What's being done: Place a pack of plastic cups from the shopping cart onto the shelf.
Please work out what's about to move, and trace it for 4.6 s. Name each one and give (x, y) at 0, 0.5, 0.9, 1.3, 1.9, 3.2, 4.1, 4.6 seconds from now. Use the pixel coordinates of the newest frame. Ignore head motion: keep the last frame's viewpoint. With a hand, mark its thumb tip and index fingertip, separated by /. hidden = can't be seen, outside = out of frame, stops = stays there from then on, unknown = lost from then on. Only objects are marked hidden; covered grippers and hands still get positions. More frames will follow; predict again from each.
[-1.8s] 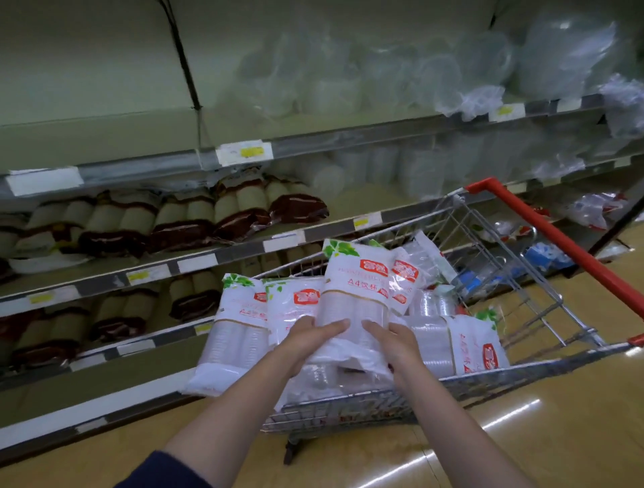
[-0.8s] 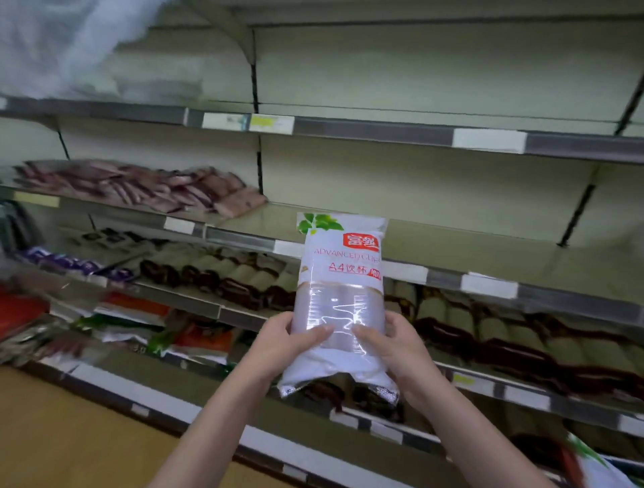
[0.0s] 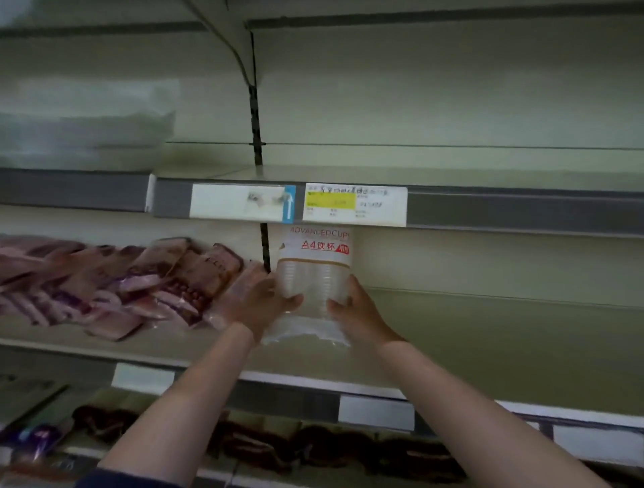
pack of clear plastic cups: (313, 274) (314, 275) (338, 246) stops
pack of clear plastic cups: outside outside outside outside outside (580, 454) (301, 303) (298, 303)
left hand: (307, 295)/(294, 287) (315, 299)/(296, 280) (536, 432)/(515, 405) outside outside outside (282, 333)/(270, 330) (451, 419)/(410, 377)
right hand: (325, 302)/(330, 282) (338, 308)/(349, 286) (570, 466)/(570, 429) outside outside outside/(585, 438) (313, 328)/(340, 303) (466, 425)/(472, 401)

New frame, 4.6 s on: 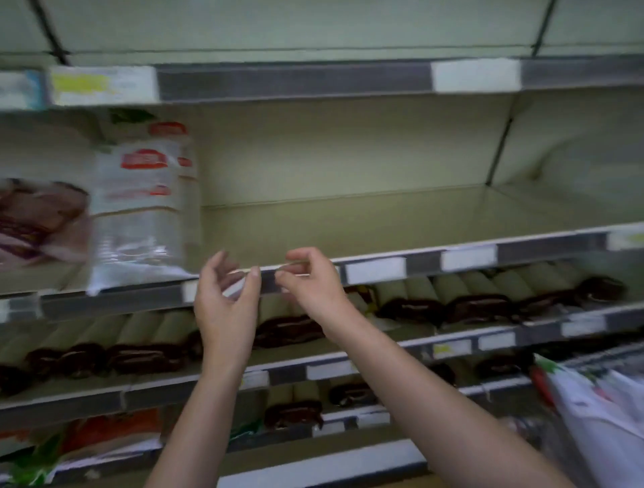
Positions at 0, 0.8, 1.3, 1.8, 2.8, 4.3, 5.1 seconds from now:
pack of clear plastic cups: hidden (613, 448) outside (466, 247) (250, 178) hidden hidden
left hand: (253, 267)/(226, 247) outside/(596, 447) outside (507, 285)/(454, 267) (241, 205)/(217, 192) outside outside
right hand: (275, 273)/(281, 257) outside outside (517, 262)/(494, 267) (253, 211)/(273, 177) outside outside

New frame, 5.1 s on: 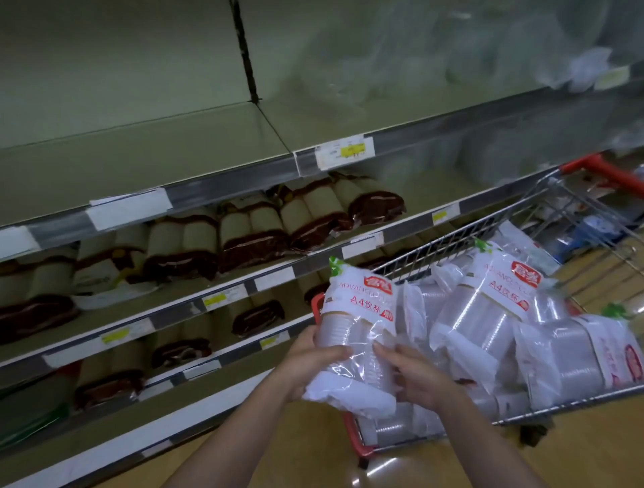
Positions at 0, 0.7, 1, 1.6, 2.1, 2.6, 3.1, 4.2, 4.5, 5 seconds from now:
pack of clear plastic cups: (355, 337) (49, 199) outside outside outside stops
pack of clear plastic cups: (490, 312) (490, 312) (490, 312) (490, 312) (490, 312) (490, 312) (485, 306) (317, 136) (36, 119) outside
left hand: (360, 354)/(340, 333) (41, 244)/(28, 230) outside outside outside (321, 283)/(312, 261) (449, 310)/(425, 303) (301, 187)/(277, 175) (39, 168)/(35, 172) outside
right hand: (363, 347)/(363, 343) (63, 235)/(62, 201) outside outside outside (323, 281)/(325, 271) (502, 332)/(511, 337) (310, 195)/(341, 176) (70, 165)/(125, 150) outside

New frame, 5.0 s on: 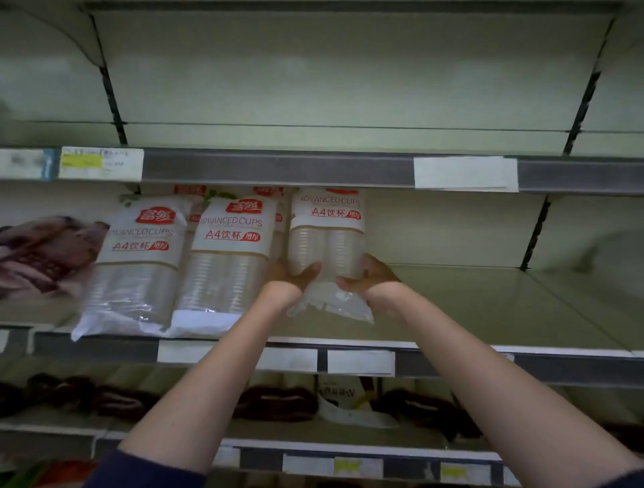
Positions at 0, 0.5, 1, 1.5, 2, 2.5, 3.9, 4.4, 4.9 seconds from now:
pack of clear plastic cups: (327, 247) (327, 239) (364, 235) stops
pack of clear plastic cups: outside outside outside outside outside outside (324, 258) stops
left hand: (324, 259)/(292, 262) (312, 265)/(289, 262) (436, 327)/(404, 304) outside outside outside (305, 298)/(295, 310) (433, 340)/(403, 298) outside
right hand: (332, 280)/(343, 265) (334, 278)/(368, 253) (454, 340)/(460, 321) outside outside outside (342, 287)/(360, 267) (446, 335)/(453, 317) outside

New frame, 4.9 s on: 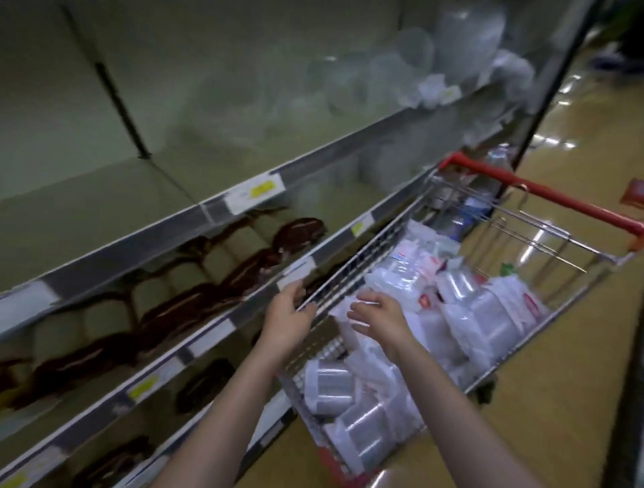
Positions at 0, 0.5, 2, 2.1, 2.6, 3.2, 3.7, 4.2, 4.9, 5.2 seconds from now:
pack of clear plastic cups: (411, 267) (415, 268) (231, 231) (183, 228) outside outside outside stops
pack of clear plastic cups: (495, 320) (495, 320) (495, 320) (495, 320) (495, 320) (495, 320) (495, 320) (495, 320) (492, 317) (461, 311)
left hand: (314, 306)/(302, 283) (381, 305)/(367, 291) (234, 260)/(215, 236) (172, 258)/(166, 241) outside outside (79, 216)/outside (427, 282)/(395, 270) (500, 318)/(458, 308) (445, 273)/(442, 277)
right hand: (353, 307)/(355, 299) (413, 276)/(426, 283) (261, 266)/(271, 228) (217, 255)/(221, 233) outside outside (131, 214)/(141, 185) (455, 263)/(457, 252) (503, 305)/(512, 316) (490, 290)/(480, 305)

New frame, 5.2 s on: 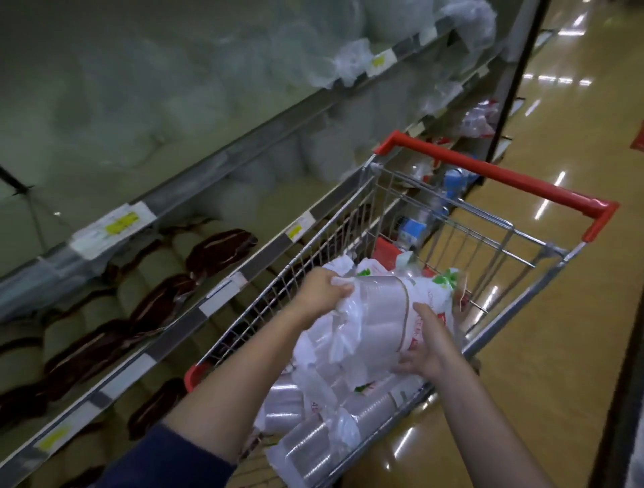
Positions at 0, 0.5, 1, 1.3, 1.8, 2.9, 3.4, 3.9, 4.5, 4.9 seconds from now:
pack of clear plastic cups: (392, 320) (128, 256) outside outside outside stops
pack of clear plastic cups: hidden hidden hidden hidden hidden (367, 345) (364, 333) (174, 285) outside outside
left hand: (351, 290)/(346, 295) (13, 316)/(34, 319) outside outside outside (291, 364)/(290, 355) (267, 363)/(268, 354) (142, 328)/(127, 286) outside outside
right hand: (405, 303)/(404, 316) (131, 294)/(162, 251) outside outside outside (347, 349)/(353, 359) (357, 327)/(347, 341) (153, 352)/(167, 326) outside outside

